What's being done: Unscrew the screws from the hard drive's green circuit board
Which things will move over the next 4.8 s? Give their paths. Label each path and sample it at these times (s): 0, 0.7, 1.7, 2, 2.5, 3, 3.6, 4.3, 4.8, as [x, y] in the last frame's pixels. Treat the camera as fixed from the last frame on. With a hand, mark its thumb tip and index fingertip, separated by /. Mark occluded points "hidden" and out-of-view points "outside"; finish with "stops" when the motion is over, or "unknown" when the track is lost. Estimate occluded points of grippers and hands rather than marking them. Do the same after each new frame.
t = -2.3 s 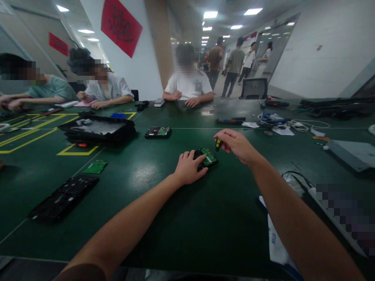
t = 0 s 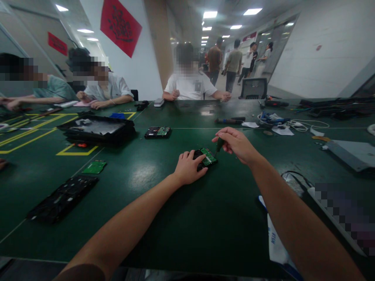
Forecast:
right hand: [218, 133]/[216, 137] [218, 134]/[217, 139] [219, 131]/[213, 137] [217, 134]/[216, 139] [218, 131]/[212, 134] [214, 134]/[215, 136] [215, 139]/[215, 133] [214, 141]/[215, 132] [213, 141]/[217, 133]

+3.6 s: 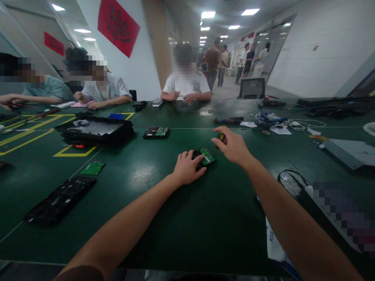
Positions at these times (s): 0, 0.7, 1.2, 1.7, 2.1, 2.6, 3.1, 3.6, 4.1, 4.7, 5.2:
yellow and black screwdriver: [221, 139] [220, 139] [219, 138] [241, 137] [236, 152] [232, 148] [217, 155] [219, 156] [220, 154] [230, 152] [231, 155]
hard drive with green circuit board: [204, 158] [204, 158] [204, 158] [204, 158] [204, 158] [204, 159] [207, 161] [207, 162] [207, 162] [215, 162] [215, 162]
left hand: [206, 168]/[204, 155] [205, 168]/[204, 155] [205, 168]/[204, 155] [206, 168]/[204, 155] [206, 168]/[204, 155] [206, 169]/[205, 156] [205, 173]/[209, 159] [205, 173]/[209, 159] [205, 173]/[209, 159] [212, 174]/[216, 161] [215, 173]/[216, 160]
right hand: [213, 139]/[213, 133] [213, 141]/[213, 132] [211, 141]/[215, 133] [237, 141]/[237, 139] [233, 157]/[235, 158] [227, 152]/[229, 152] [212, 159]/[213, 158] [213, 160]/[215, 159] [214, 157]/[216, 158] [230, 158]/[228, 158] [229, 160]/[230, 161]

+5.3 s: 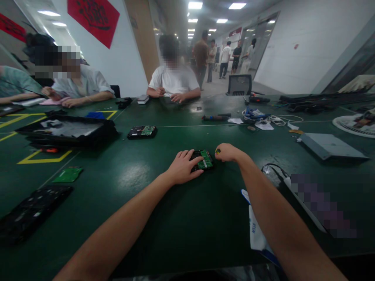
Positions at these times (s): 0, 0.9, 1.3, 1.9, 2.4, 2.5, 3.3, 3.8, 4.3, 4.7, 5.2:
yellow and black screwdriver: [218, 151] [215, 152] [214, 133] [208, 135] [208, 137] [208, 137] [204, 140] stops
hard drive with green circuit board: [202, 160] [195, 157] stops
left hand: [202, 171]/[203, 158] [196, 168]/[197, 155] [196, 166]/[196, 154] stops
right hand: [216, 157]/[217, 158] [212, 156]/[213, 155] [210, 135]/[210, 133] [202, 137]/[205, 135] [201, 138]/[204, 136] [202, 139]/[204, 136] [204, 133]/[199, 130] [203, 135]/[203, 129] stops

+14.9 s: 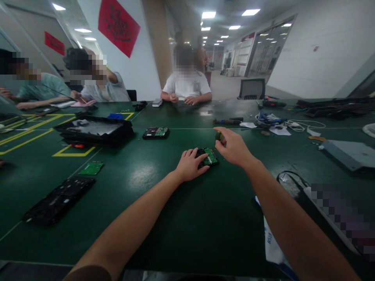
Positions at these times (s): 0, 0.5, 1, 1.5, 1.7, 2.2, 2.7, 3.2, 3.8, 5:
yellow and black screwdriver: [219, 139] [218, 137] [220, 140] [237, 130] [230, 137] [247, 114] [227, 151] hidden hidden hidden
right hand: [217, 141]/[213, 129] [216, 141]/[214, 128] [213, 143]/[214, 132] [230, 129]/[229, 124] [227, 135]/[224, 135] [236, 103]/[237, 105] [224, 152]/[226, 154] [224, 160]/[224, 159] [224, 158]/[224, 160] [219, 157]/[218, 159]

